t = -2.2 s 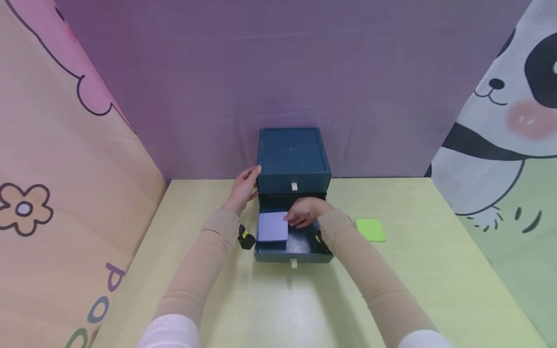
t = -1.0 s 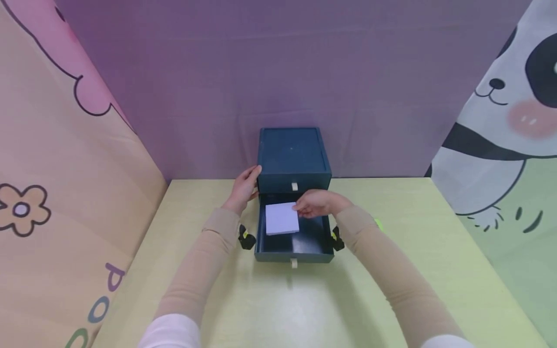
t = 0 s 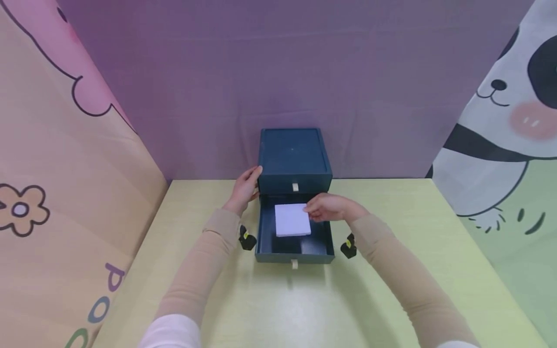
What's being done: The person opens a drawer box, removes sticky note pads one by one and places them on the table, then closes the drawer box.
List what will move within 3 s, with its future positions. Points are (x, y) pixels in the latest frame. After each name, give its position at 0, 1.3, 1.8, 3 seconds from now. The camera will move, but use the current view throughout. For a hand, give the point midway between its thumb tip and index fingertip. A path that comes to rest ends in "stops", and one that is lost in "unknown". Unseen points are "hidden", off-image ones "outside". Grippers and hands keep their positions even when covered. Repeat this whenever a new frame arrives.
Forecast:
purple sticky note pad: (292, 220) (331, 222) (347, 227) (373, 258)
right hand: (305, 211) (341, 217) (358, 221) (385, 250)

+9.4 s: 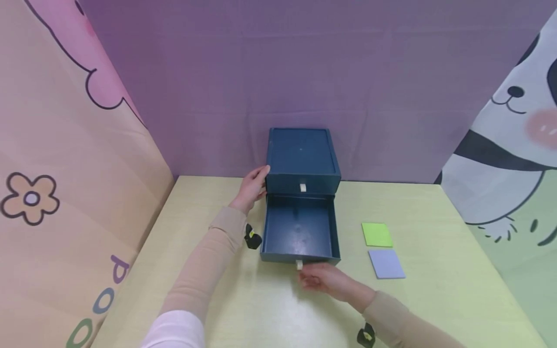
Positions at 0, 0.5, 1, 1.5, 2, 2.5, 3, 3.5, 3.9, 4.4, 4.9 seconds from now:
dark blue drawer with white pull tab: (300, 234) (300, 235) (301, 235) (300, 235) (301, 235) (301, 233) (303, 231) (303, 228) (303, 227) (303, 223) (302, 221)
right hand: (301, 274) (299, 272) (299, 273) (299, 271) (301, 270) (303, 269) (306, 267) (305, 263) (306, 261) (306, 253) (303, 249)

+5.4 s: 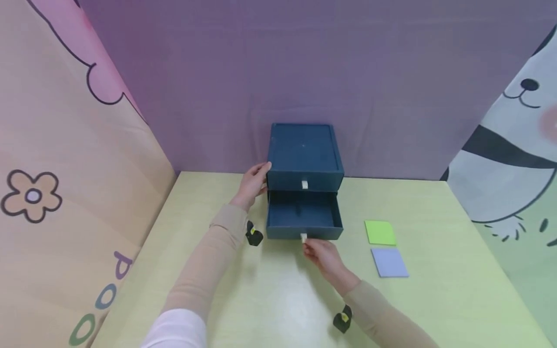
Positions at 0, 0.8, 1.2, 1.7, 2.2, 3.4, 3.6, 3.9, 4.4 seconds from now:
dark blue drawer with white pull tab: (304, 216) (303, 213) (303, 211) (303, 209) (303, 209) (303, 205) stops
right hand: (305, 243) (303, 235) (302, 231) (304, 225) (304, 223) (303, 215) (303, 213) (302, 211) (303, 209)

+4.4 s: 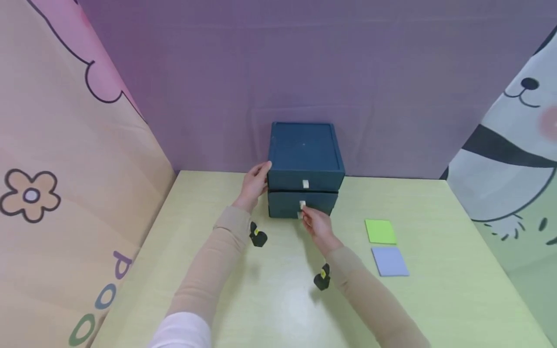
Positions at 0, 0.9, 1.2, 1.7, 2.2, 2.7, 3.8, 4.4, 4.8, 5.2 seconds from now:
right hand: (304, 208) (303, 203) (302, 203) (303, 203) (306, 204) (308, 215) (299, 215) stops

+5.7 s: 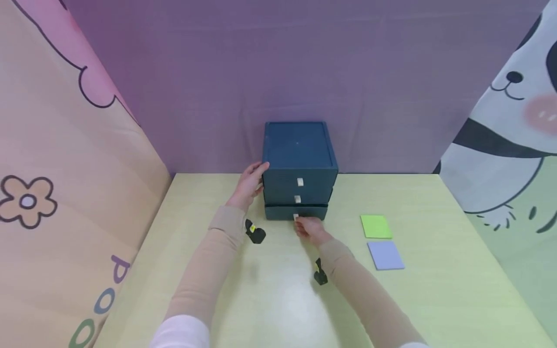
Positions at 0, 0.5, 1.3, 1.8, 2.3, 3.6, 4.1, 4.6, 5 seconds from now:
right hand: (295, 219) (296, 222) (297, 225) (297, 226) (297, 227) (297, 234) (298, 238) (298, 241) (298, 243)

